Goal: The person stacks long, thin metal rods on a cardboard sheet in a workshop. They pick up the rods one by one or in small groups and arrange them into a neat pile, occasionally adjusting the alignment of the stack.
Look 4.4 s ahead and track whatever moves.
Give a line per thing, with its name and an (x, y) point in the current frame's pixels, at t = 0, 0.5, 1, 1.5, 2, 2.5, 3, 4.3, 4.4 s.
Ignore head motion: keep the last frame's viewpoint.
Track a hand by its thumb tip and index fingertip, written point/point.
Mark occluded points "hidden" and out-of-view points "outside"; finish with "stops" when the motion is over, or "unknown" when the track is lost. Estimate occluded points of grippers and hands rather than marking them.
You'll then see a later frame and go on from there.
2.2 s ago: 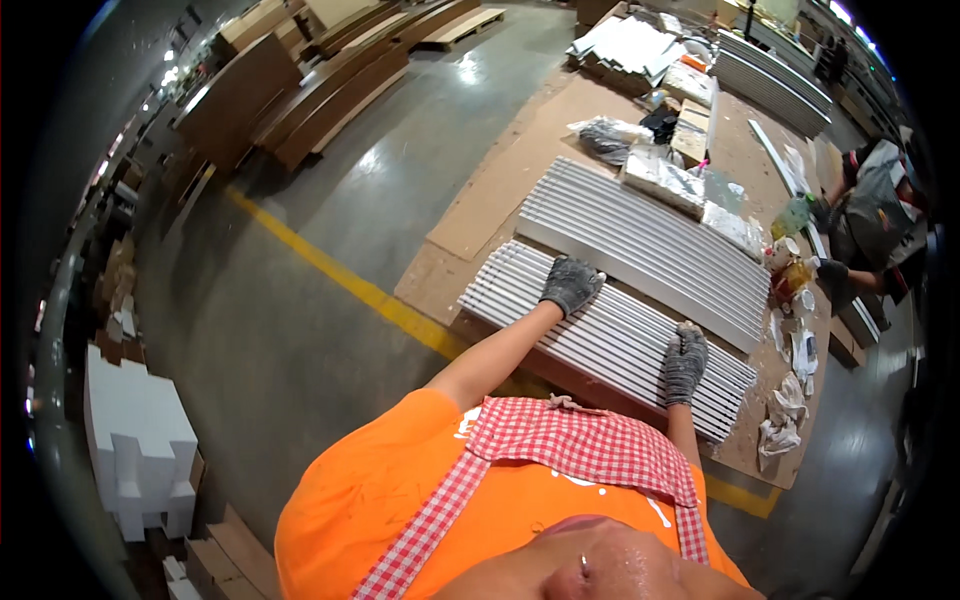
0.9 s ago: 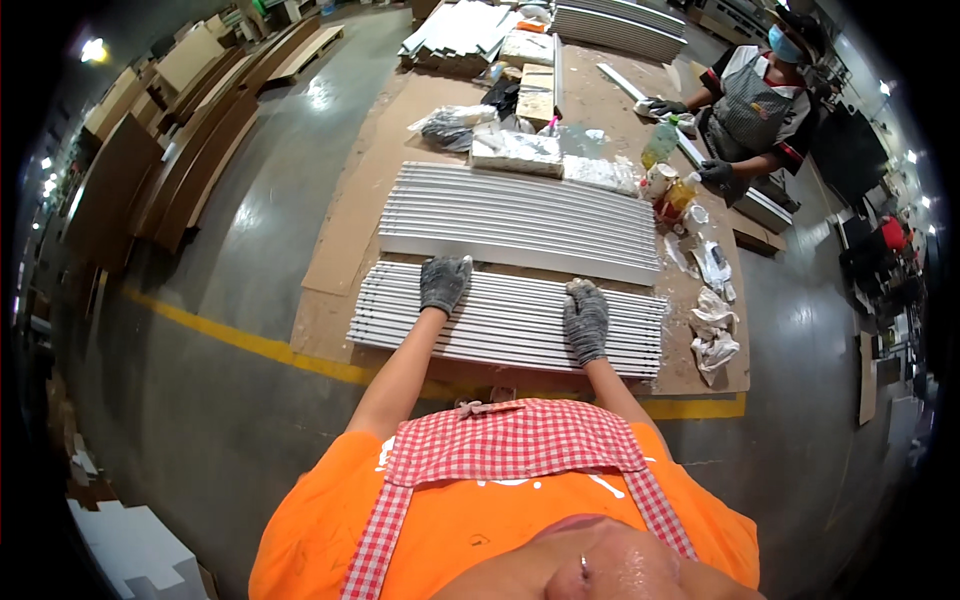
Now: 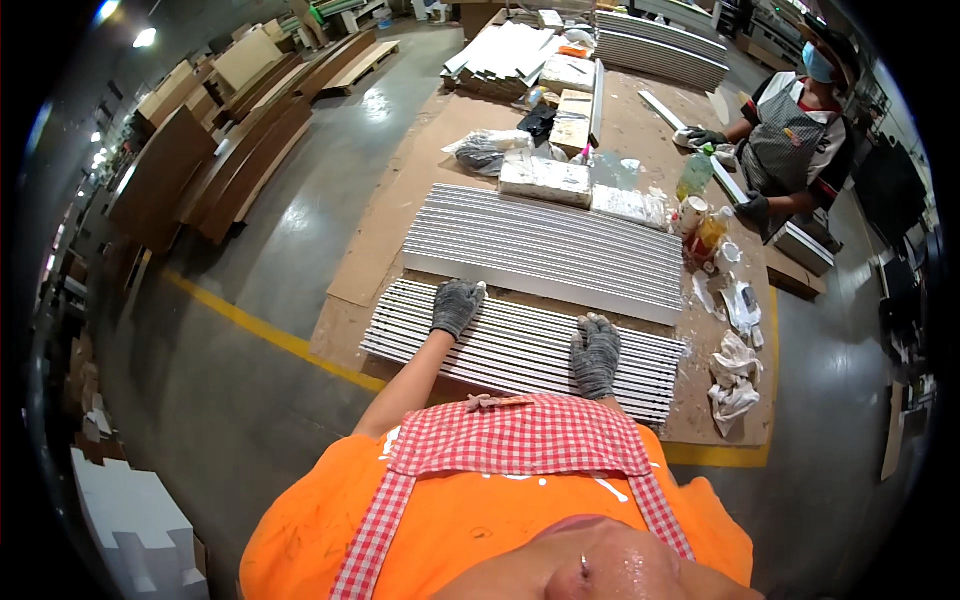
left hand: (481, 287)/(476, 295) (484, 290)/(475, 298) (489, 294)/(478, 300) (497, 286)/(489, 299) (486, 294)/(483, 293) (487, 295)/(479, 297) (486, 296)/(476, 299) (502, 328)/(485, 308) (502, 330)/(492, 302)
right hand: (577, 335)/(583, 321) (580, 338)/(583, 323) (581, 338)/(586, 320) (590, 332)/(594, 315) (584, 337)/(585, 321) (578, 337)/(583, 321) (578, 338)/(583, 323) (572, 361)/(580, 350) (575, 361)/(581, 352)

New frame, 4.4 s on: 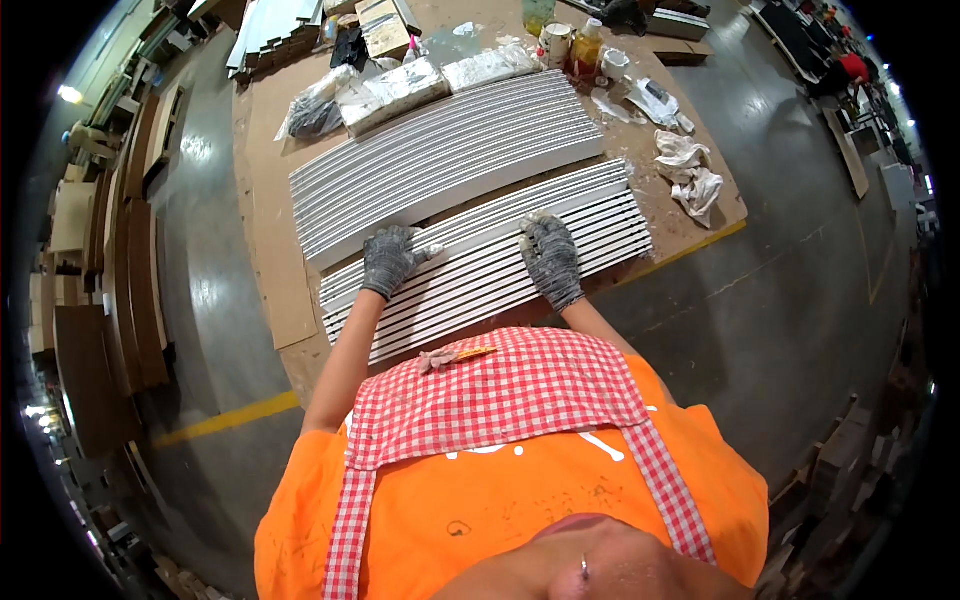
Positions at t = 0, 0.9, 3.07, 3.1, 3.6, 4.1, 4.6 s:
bundle of long white rods: (468, 223) (464, 223) (418, 210) (422, 210) (448, 213) (450, 215) (456, 212)
left hand: (439, 253)/(413, 235) (444, 253)/(432, 219) (359, 215)/(367, 218) (367, 215)/(374, 219) (418, 207)/(429, 208) (434, 205)/(447, 209) (442, 197)/(460, 209)
right hand: (524, 238)/(524, 226) (523, 240)/(523, 228) (526, 244)/(530, 244) stops

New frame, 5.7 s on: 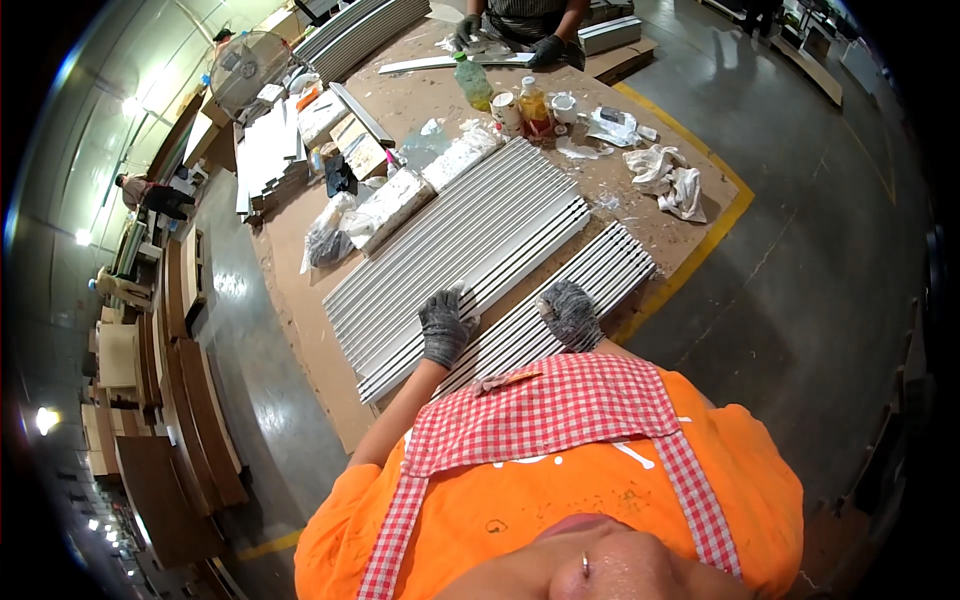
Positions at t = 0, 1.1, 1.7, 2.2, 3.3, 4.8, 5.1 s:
bundle of long white rods: hidden (501, 338) (501, 338) (511, 323) (503, 312) (286, 338) (373, 332)
left hand: (479, 319)/(463, 292) (486, 284)/(460, 256) (455, 306)/(421, 288) (521, 326)/(508, 310) (509, 336)/(489, 311) (234, 344)/(242, 334) (314, 367)/(328, 352)

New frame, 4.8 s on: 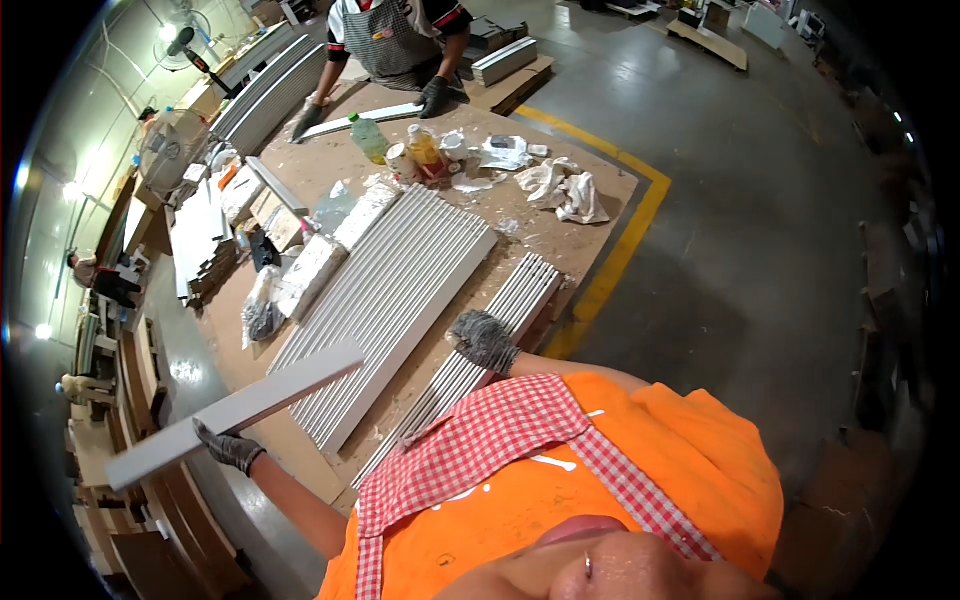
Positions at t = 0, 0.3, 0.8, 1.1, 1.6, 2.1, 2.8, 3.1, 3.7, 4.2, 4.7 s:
bundle of long white rods: (237, 411) (316, 394) (367, 380) (398, 368) (409, 369) (418, 368) (410, 355) (410, 360) (413, 359) (417, 356) (421, 362)
left hand: (192, 422)/(199, 413) (270, 436)/(280, 420) (330, 398)/(338, 393) (365, 380)/(372, 382) (381, 372)/(395, 370) (387, 374)/(401, 372) (380, 357)/(407, 372) (404, 371)/(413, 379) (408, 393)/(387, 363) (413, 384)/(396, 365) (427, 376)/(403, 358)

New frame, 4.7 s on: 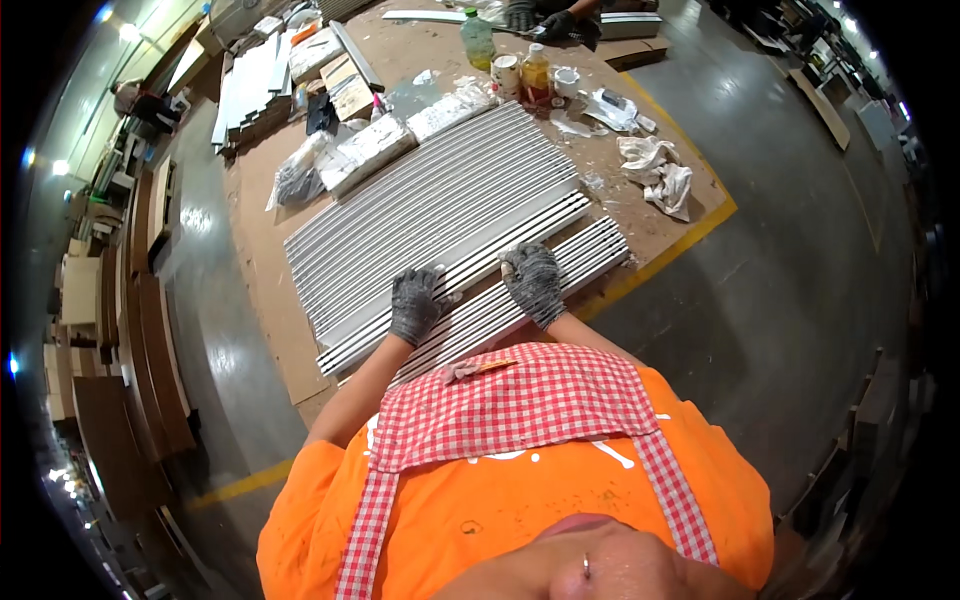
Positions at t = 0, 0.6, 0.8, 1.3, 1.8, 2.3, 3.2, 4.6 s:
bundle of long white rods: (498, 312) (484, 318) (482, 318) (476, 320) (481, 315) (475, 312) (479, 320) (308, 348)
left hand: (459, 297)/(440, 270) (468, 277)/(441, 239) (461, 279)/(448, 251) (453, 370)/(416, 321) (439, 365)/(418, 312) (410, 341)/(408, 313) (438, 342)/(429, 315) (293, 320)/(287, 344)
right hand: (506, 264)/(505, 255) (506, 265)/(506, 257) (507, 269)/(505, 261) (508, 270)/(505, 261) (504, 274)/(501, 266) (495, 280)/(501, 276) (493, 279)/(507, 279) (471, 352)/(467, 339)

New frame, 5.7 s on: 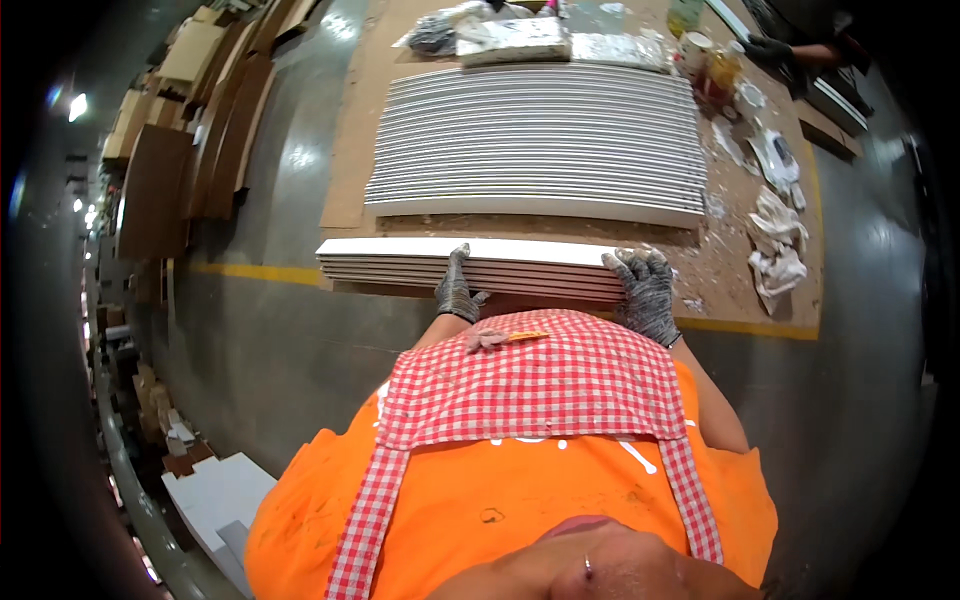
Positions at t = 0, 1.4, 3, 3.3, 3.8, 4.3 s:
bundle of long white rods: (489, 267) (525, 248) (512, 251) (512, 251) hidden hidden
left hand: (463, 244)/(463, 254) (359, 225)/(357, 229) (576, 250)/(581, 196) (554, 251)/(550, 189) (540, 245)/(539, 218) (514, 245)/(516, 215)
right hand: (612, 308)/(608, 259) (684, 283)/(695, 250) (576, 178)/(554, 191) (543, 194)/(544, 211) (563, 145)/(554, 181) (551, 136)/(557, 153)

